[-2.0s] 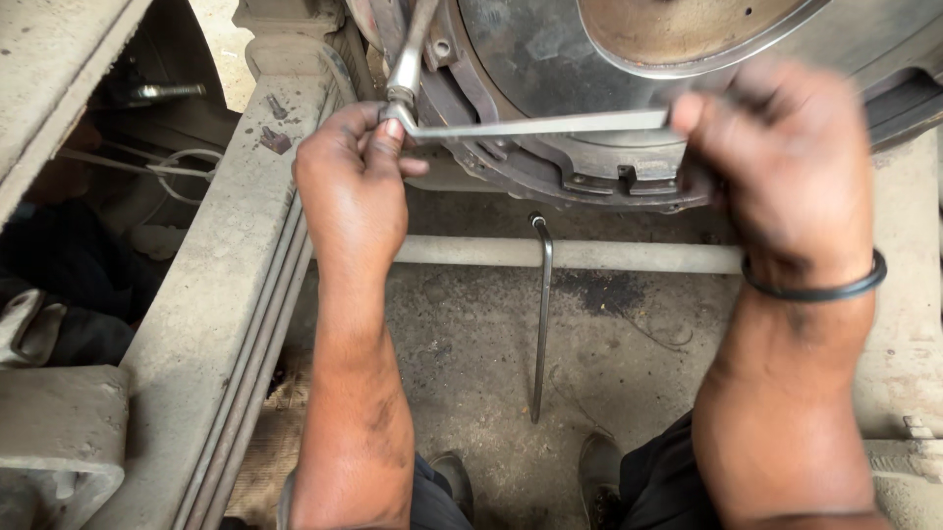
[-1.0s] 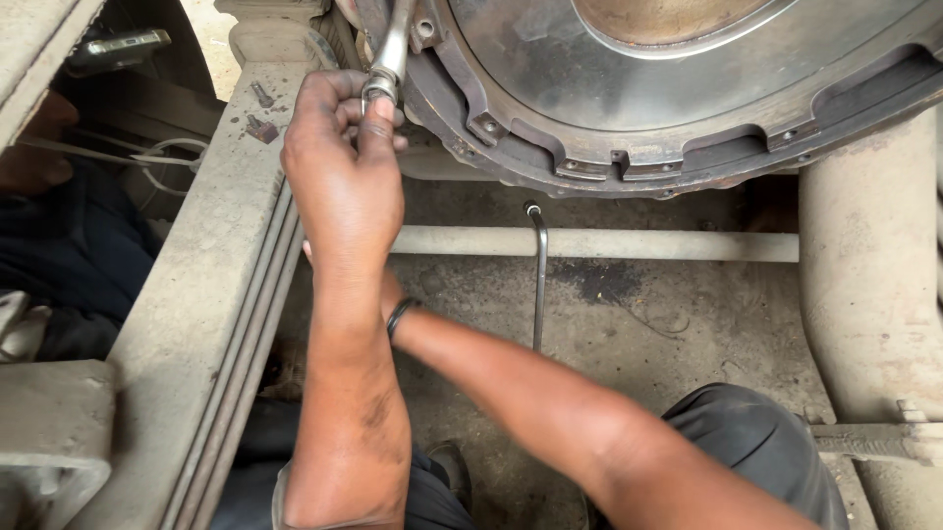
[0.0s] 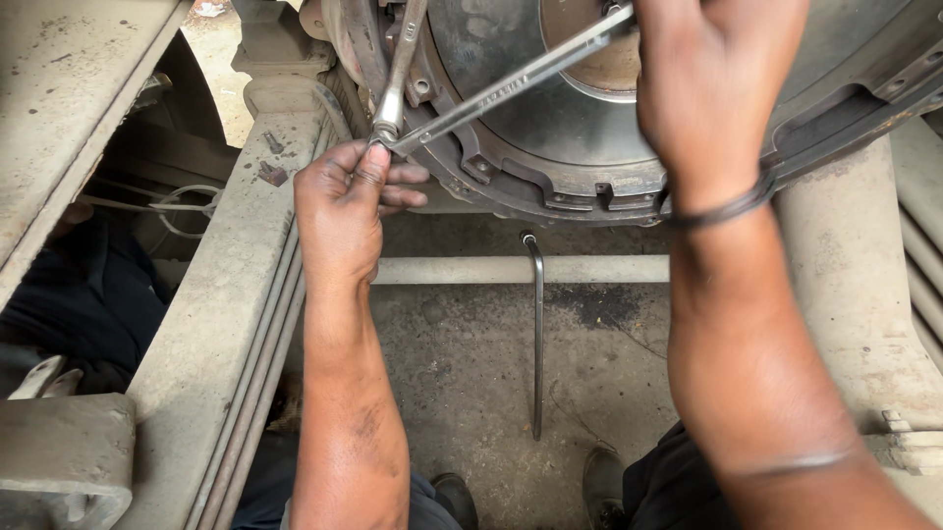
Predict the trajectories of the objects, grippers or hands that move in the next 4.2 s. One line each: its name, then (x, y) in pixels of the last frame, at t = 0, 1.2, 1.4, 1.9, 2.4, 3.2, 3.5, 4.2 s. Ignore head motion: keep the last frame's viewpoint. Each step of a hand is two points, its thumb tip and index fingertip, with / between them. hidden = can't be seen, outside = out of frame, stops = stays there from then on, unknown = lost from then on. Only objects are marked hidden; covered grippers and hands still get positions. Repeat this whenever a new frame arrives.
silver offset ring spanner: (523, 78) (519, 150) (517, 150) (421, 228) (465, 213) (512, 141) (512, 145) (409, 234)
right hand: outside (609, 143)/(617, 145) (577, 149)/(603, 152) (408, 280)/(412, 288) (509, 272)/(512, 265) (579, 132)/(588, 117) (564, 166)/(597, 144) (411, 309)/(424, 311)

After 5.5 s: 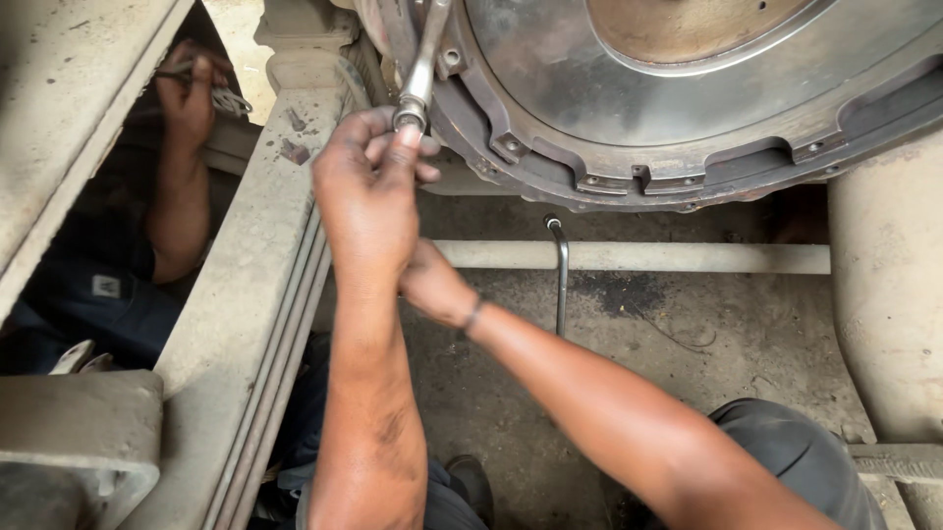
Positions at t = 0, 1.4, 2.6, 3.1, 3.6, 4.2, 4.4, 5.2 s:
silver offset ring spanner: (411, 147) (457, 199) (432, 196) (508, 154) (407, 127) (517, 135) (519, 109) (491, 60)
left hand: (417, 119)/(412, 109) (407, 115)/(420, 118) (402, 119)/(410, 112) (405, 106)/(422, 118) (426, 115)/(416, 110) (400, 106)/(420, 118) (404, 106)/(424, 115) (409, 114)/(429, 128)
right hand: (380, 262)/(370, 245) (469, 274)/(486, 267) (441, 272)/(454, 264) (527, 193)/(549, 187) (379, 216)/(380, 215) (568, 156)/(575, 140) (571, 118)/(579, 87) (529, 42)/(542, 7)

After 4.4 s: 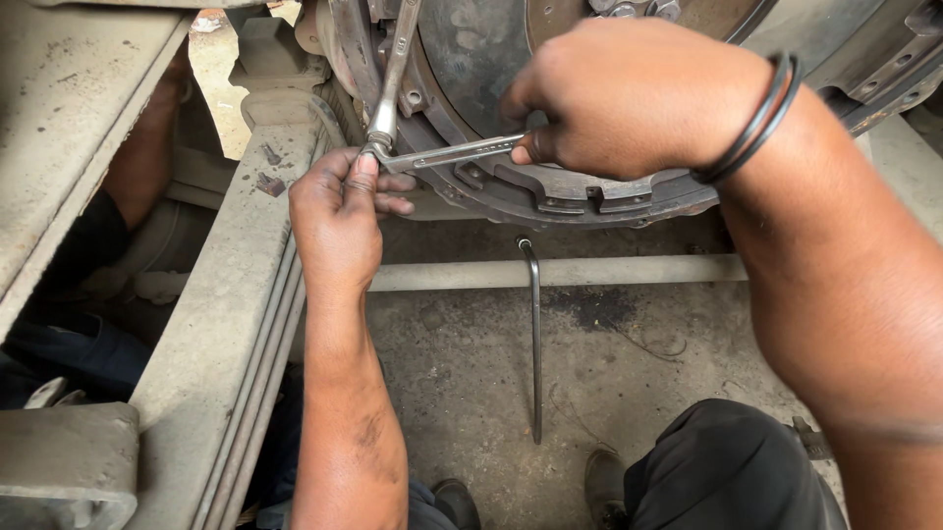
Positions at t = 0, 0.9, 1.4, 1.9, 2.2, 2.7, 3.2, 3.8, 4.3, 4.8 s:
silver offset ring spanner: (471, 150) (447, 107) (435, 109) (437, 114) (466, 200) (389, 246) (495, 149) (475, 171) (382, 246) (484, 188)
left hand: (369, 150)/(388, 157) (374, 157)/(394, 167) (375, 161)/(395, 168) (368, 149)/(394, 168) (382, 148)/(390, 160) (383, 164)/(391, 172) (383, 156)/(403, 165) (370, 149)/(392, 166) (374, 160)/(388, 163) (376, 154)/(399, 164)
right hand: (514, 158)/(522, 131) (479, 92)/(489, 61) (485, 38)/(513, 4) (462, 78)/(521, 15) (489, 221)/(531, 224) (369, 303)/(369, 320) (544, 147)/(571, 124) (539, 201)/(560, 187) (361, 285)/(361, 283) (544, 220)/(561, 208)

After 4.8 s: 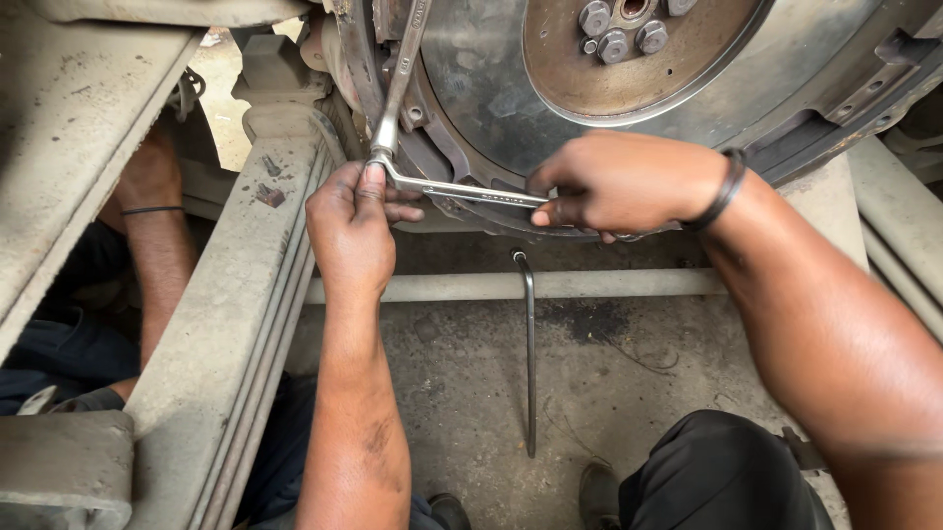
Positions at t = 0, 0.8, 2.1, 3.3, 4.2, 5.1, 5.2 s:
silver offset ring spanner: (479, 194) (385, 229) (384, 172) (503, 139) (475, 158) (473, 203) (484, 181)
left hand: (374, 160)/(396, 171) (386, 165)/(388, 167) (381, 172)/(370, 169) (384, 167)/(398, 183) (375, 165)/(395, 181) (372, 157)/(390, 170) (374, 157)/(392, 168)
right hand: (537, 226)/(553, 214) (350, 270)/(362, 269) (364, 267)/(373, 272) (602, 113)/(604, 100) (527, 166)/(554, 156) (513, 239)/(520, 236) (545, 202)/(550, 194)

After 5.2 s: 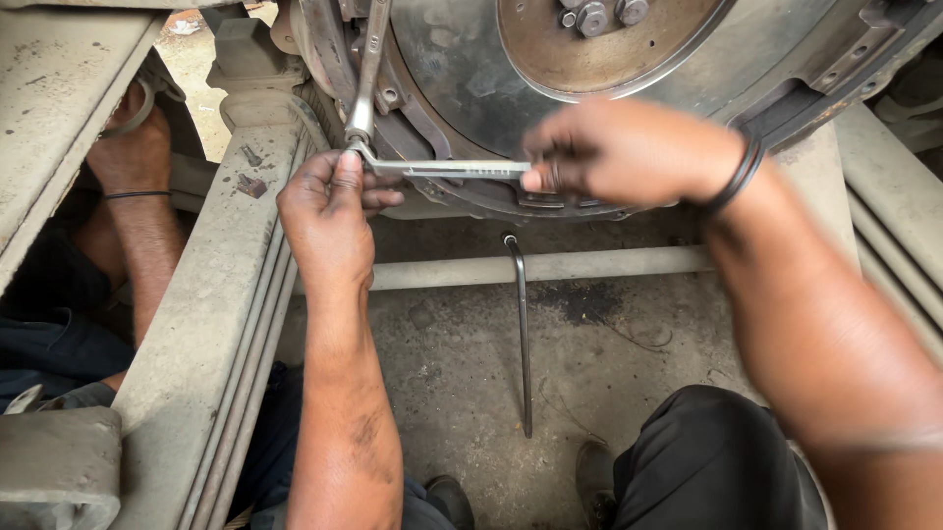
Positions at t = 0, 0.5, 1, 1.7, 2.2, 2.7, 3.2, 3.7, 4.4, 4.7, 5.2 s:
silver offset ring spanner: (464, 169) (453, 136) (364, 181) (455, 141) (453, 145) (374, 238) (376, 226) (416, 274) (397, 281) (393, 284) (412, 282)
left hand: (351, 150)/(371, 161) (346, 152)/(370, 168) (379, 151)/(372, 152) (346, 153)/(368, 163) (345, 151)/(365, 159) (348, 147)/(328, 128) (347, 150)/(354, 125) (372, 159)/(349, 133) (352, 181)/(328, 151) (356, 173)/(340, 162) (457, 221)/(436, 207)
right hand: (527, 188)/(533, 180) (510, 136)/(528, 124) (356, 260)/(358, 246) (519, 142)/(541, 127) (542, 146)/(553, 136) (362, 283)/(366, 294) (382, 271)/(383, 269) (412, 282)/(421, 288) (415, 290)/(410, 284) (411, 293)/(408, 289) (407, 295)/(413, 297)

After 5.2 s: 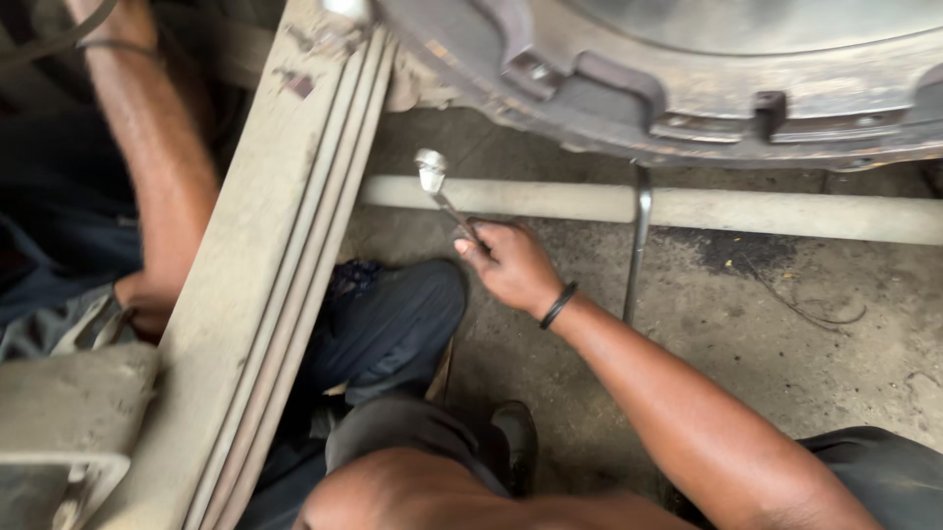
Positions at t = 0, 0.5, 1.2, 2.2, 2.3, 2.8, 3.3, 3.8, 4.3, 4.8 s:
silver offset ring spanner: (463, 224) (458, 229) (458, 227) (457, 224) (457, 226) (458, 237) (464, 217) (448, 126) (494, 85) (514, 113)
left hand: (488, 185)/(455, 155) (660, 328)/(637, 283) (843, 483)/(832, 436) outside outside outside (905, 511)/(916, 493) (185, 29)/(151, 9) (296, 26)/outside (304, 39)/(327, 45)
right hand: (455, 242)/(464, 243) (452, 248)/(463, 253) (454, 248)/(465, 255) (458, 247)/(474, 256) (459, 249)/(474, 258) (456, 258)/(470, 263) (456, 236)/(474, 242) (462, 174)/(489, 173) (629, 139)/(659, 70) (579, 171)/(600, 188)

